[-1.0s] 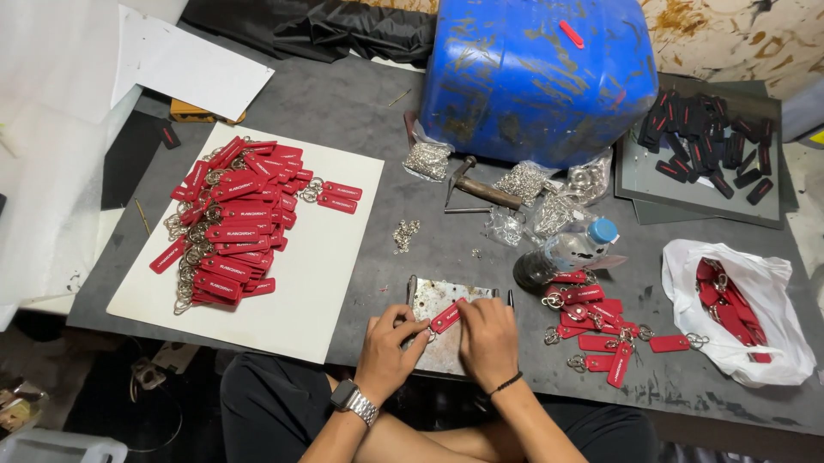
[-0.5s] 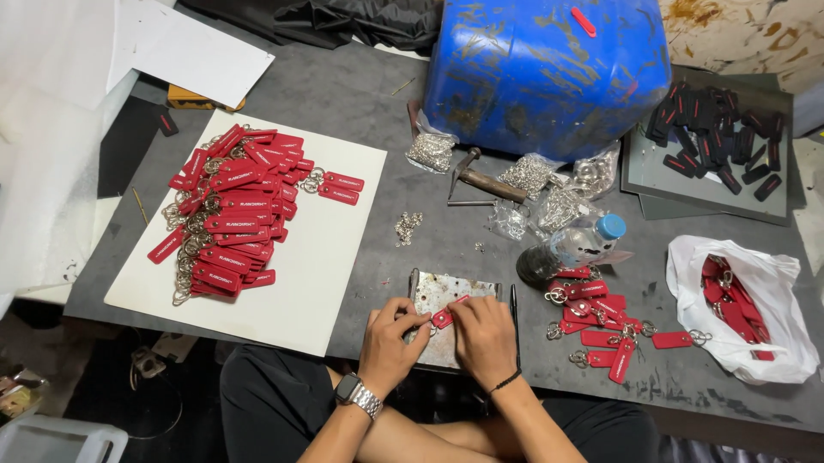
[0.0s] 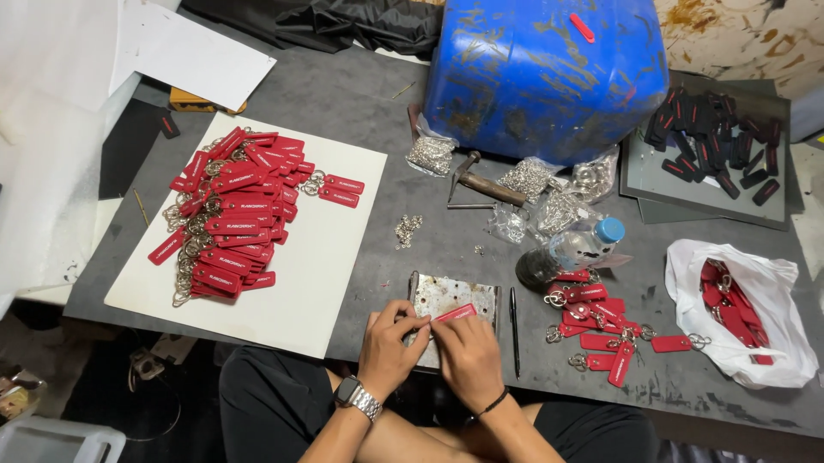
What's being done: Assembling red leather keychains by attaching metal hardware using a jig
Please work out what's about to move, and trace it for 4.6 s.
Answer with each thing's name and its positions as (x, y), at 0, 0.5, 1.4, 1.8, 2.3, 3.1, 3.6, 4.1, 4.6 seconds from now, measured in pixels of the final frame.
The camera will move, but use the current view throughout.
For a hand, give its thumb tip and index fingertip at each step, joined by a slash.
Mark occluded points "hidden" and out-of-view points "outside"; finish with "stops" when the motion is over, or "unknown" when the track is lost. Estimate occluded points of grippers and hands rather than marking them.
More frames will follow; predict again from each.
right hand: (444, 328)/(440, 320) (451, 339)/(450, 330) (449, 333)/(449, 326) (461, 322)/(461, 315) (466, 311)/(464, 304) (450, 327)/(446, 320) (474, 308)/(473, 302) (443, 342)/(438, 330) (444, 348)/(439, 336)

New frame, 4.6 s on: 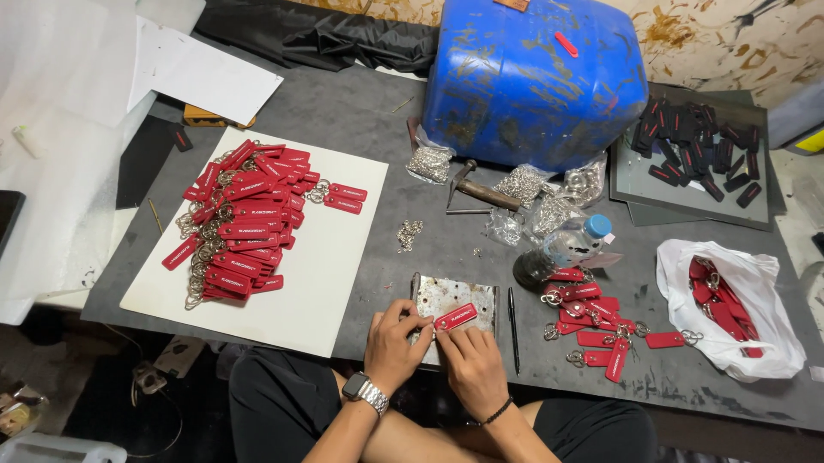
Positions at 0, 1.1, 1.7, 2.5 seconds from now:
red leather keychain with metal ring: (453, 318) (447, 322) (453, 318) (360, 278)
left hand: (428, 325)/(430, 324) (429, 327)/(430, 325) (428, 326)/(430, 323) (331, 278)/(339, 273)
right hand: (445, 344)/(440, 333) (460, 319)/(453, 311) (439, 358)/(435, 349) (445, 350)/(437, 343)

